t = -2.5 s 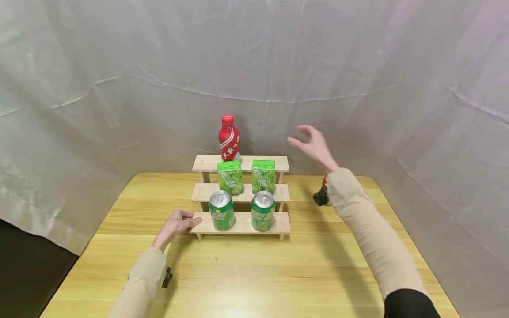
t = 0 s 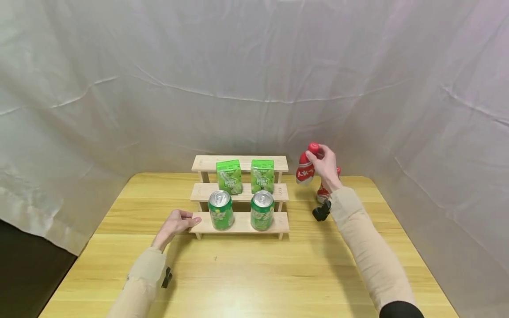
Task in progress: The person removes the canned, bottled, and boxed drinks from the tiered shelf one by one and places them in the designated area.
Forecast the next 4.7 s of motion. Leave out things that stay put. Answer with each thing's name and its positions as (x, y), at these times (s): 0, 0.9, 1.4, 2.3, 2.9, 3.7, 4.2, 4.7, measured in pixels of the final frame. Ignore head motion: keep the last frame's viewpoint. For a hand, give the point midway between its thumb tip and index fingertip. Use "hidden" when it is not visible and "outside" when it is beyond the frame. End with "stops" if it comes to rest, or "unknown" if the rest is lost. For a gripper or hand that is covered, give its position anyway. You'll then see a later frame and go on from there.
red drink bottle: (307, 164) (305, 184) stops
green juice carton: (262, 175) (262, 175) (262, 175) (262, 176) (295, 179) (332, 201) (331, 206) (332, 207)
right hand: (311, 149) (310, 170) (293, 156) (262, 165) (296, 167) (333, 190) (333, 195) (309, 176)

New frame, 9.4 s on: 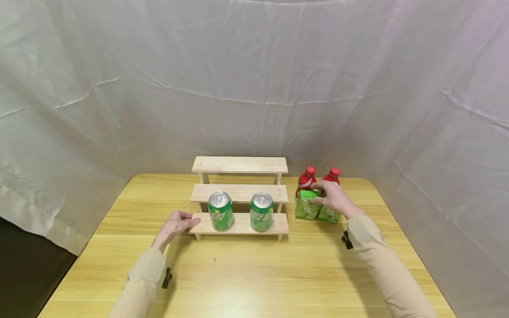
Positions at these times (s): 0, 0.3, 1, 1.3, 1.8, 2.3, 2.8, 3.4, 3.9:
green soda can: (261, 212) (261, 212) (261, 212) (265, 212) (298, 214) (330, 219) (336, 222) stops
right hand: (311, 194) (296, 193) (259, 205) (264, 206) (298, 207) (331, 213) (338, 217) (338, 218) (320, 200)

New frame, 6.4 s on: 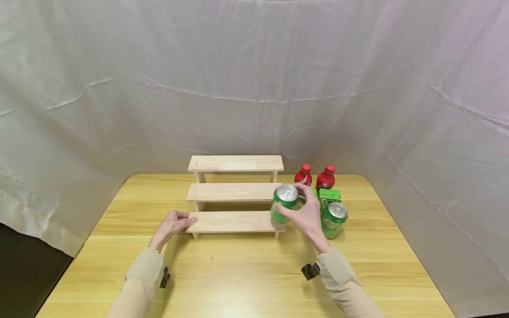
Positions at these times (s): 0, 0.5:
green soda can: (285, 204) (305, 213)
right hand: (285, 196) (308, 204)

